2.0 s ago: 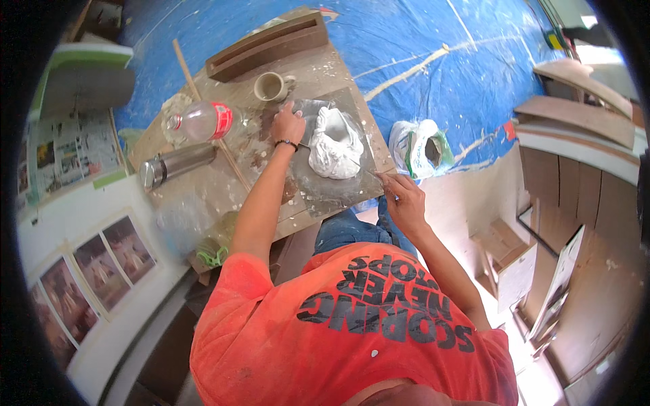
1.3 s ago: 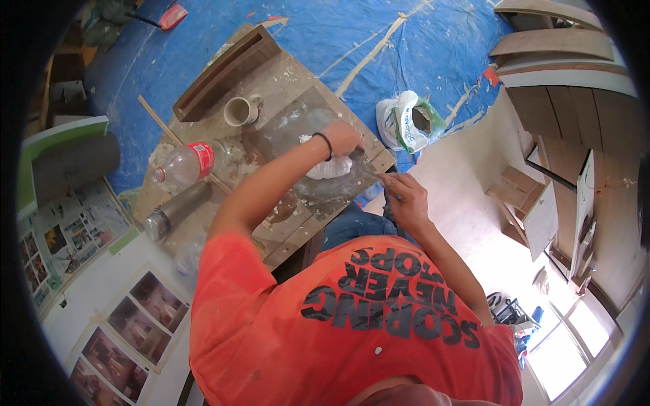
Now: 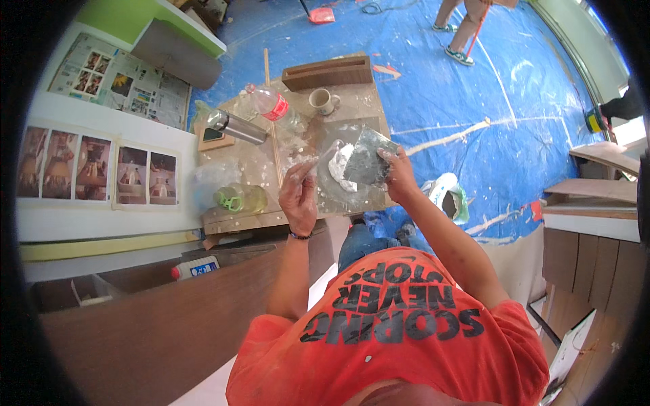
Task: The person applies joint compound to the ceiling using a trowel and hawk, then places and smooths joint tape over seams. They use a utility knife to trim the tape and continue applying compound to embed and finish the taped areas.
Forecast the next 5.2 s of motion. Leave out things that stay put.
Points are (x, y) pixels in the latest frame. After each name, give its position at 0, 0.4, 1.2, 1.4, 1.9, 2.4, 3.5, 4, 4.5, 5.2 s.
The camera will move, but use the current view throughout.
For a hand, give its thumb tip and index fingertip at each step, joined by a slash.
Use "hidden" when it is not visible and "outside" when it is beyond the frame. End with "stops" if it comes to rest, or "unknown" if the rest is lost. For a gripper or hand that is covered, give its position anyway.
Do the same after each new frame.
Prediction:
gray steel scraper blade: (323, 158) (328, 169) (299, 164) (323, 173) (325, 159) (293, 139) (341, 145) (349, 141) (309, 132) (349, 142)
dark scraper blade with dab of compound: (370, 157) (355, 154) (389, 119) (391, 118) (372, 131) (386, 145) (397, 155) (422, 144) (380, 148) (405, 136)
left hand: (310, 176)/(310, 164) (317, 195)/(318, 182) (276, 173)/(280, 161) (300, 175)/(302, 161) (311, 151)/(313, 141) (265, 145)/(272, 130) (335, 165)/(330, 142) (349, 169)/(360, 154) (293, 171)/(265, 143) (336, 150)/(344, 139)
right hand: (379, 150)/(381, 143) (364, 139)/(358, 136) (410, 103)/(399, 99) (412, 106)/(406, 99) (379, 126)/(369, 117) (407, 166)/(382, 155) (421, 136)/(405, 133) (438, 122)/(412, 123) (397, 131)/(386, 125) (426, 124)/(423, 114)

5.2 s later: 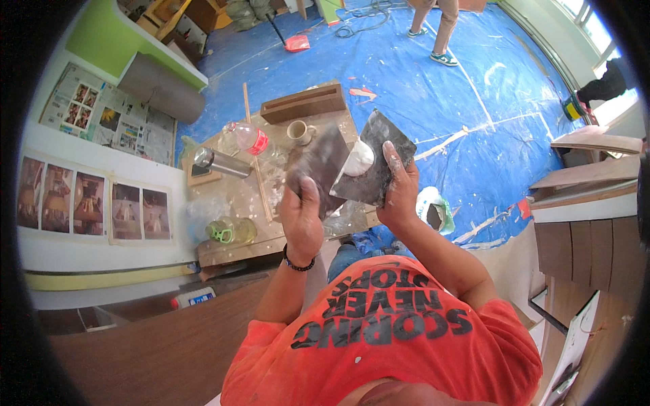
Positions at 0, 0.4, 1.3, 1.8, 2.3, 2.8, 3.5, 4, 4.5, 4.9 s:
large metal hawk sheet with white compound: (340, 208) (340, 208) (340, 208) (328, 194) (324, 195) (329, 220) (346, 219) (468, 234) (574, 291) (590, 330)
gray steel scraper blade: (320, 171) (320, 173) (383, 162) (423, 186) (429, 206) (436, 210) (491, 233) (536, 333) (522, 392) outside
dark scraper blade with dab of compound: (373, 159) (379, 177) (397, 204) (431, 231) (433, 249) (435, 252) (474, 269) (514, 350) (507, 395) outside
left hand: (308, 180)/(316, 168) (300, 157)/(316, 145) (337, 209)/(346, 204) (346, 224)/(350, 227) (348, 225)/(343, 226) (326, 252)/(329, 247) (311, 241)/(315, 235) (402, 226)/(408, 216) (534, 256)/(539, 246) (577, 296)/(579, 290)
right hand: (391, 145)/(388, 136) (389, 153)/(376, 150) (406, 189)/(393, 186) (443, 215)/(431, 207) (446, 238)/(436, 230) (450, 243)/(438, 235) (493, 261)/(482, 253) (525, 351)/(522, 343) (510, 401)/(512, 394) outside

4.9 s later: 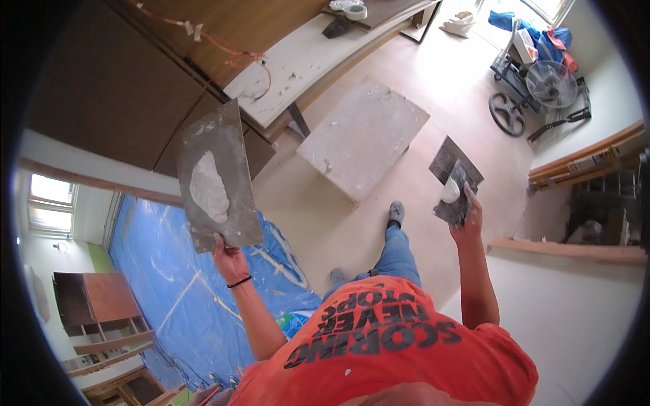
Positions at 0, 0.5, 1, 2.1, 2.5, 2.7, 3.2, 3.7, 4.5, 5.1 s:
large metal hawk sheet with white compound: (215, 181) (218, 50) outside hidden hidden hidden hidden hidden hidden hidden
gray steel scraper blade: (453, 160) (456, 59) outside outside outside outside outside outside hidden hidden
dark scraper blade with dab of compound: (455, 195) (464, 85) outside outside outside outside outside outside hidden hidden
left hand: (215, 238)/(212, 227) (203, 102)/(198, 99) outside unknown
right hand: (469, 187)/(460, 180) (474, 77)/(464, 73) outside outside outside outside outside outside unknown

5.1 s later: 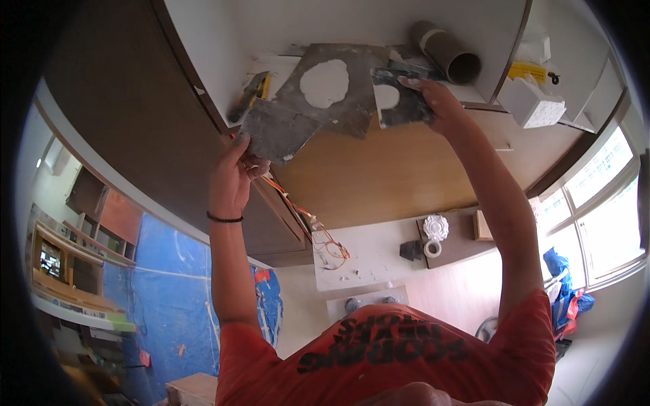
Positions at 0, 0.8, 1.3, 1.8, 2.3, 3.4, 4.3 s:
gray steel scraper blade: (279, 130) (288, 125) (254, 133) (291, 178) (275, 236) (337, 282) (399, 261)
dark scraper blade with dab of compound: (400, 97) (390, 118) (389, 134) (360, 123) (377, 93) hidden hidden
roll of white mesh joint tape: (433, 249) (433, 249) (433, 249) (433, 249) (433, 249) (433, 249) (434, 226)
left hand: (246, 139)/(254, 136) (255, 150)/(267, 144) (251, 161)/(249, 150) (286, 209)/(268, 189) (268, 252)/(264, 246) (329, 273)/(327, 272) (389, 248)/(387, 246)
right hand: (406, 80)/(400, 82) (389, 102)/(383, 102) (403, 117)/(393, 116) (386, 107)/(384, 102) (382, 73)/(395, 69) (435, 277)/(434, 276) (434, 243)/(432, 232)

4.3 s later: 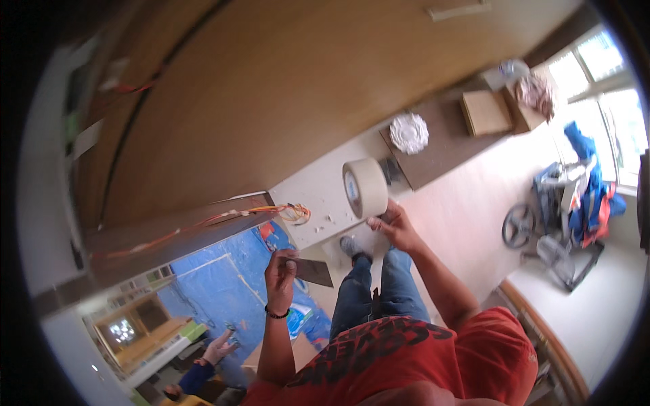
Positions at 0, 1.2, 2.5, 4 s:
roll of white mesh joint tape: (366, 188) (145, 389) hidden hidden
left hand: (292, 261)/(292, 254) (168, 370)/(151, 376) unknown
right hand: (368, 221)/(364, 199) outside unknown

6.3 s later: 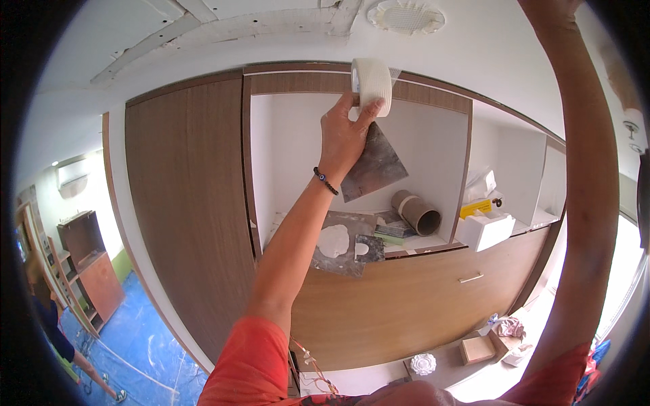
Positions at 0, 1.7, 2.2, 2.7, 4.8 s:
gray steel scraper blade: (373, 165) (352, 84) (320, 95) (310, 95) (377, 221)
roll of white mesh joint tape: (372, 86) (361, 93) (350, 88) (343, 85) hidden
left hand: (381, 99)/(367, 106) (364, 33)/(352, 62) (351, 36)/(340, 57) (343, 36)/(335, 53) (371, 204)/(365, 209)

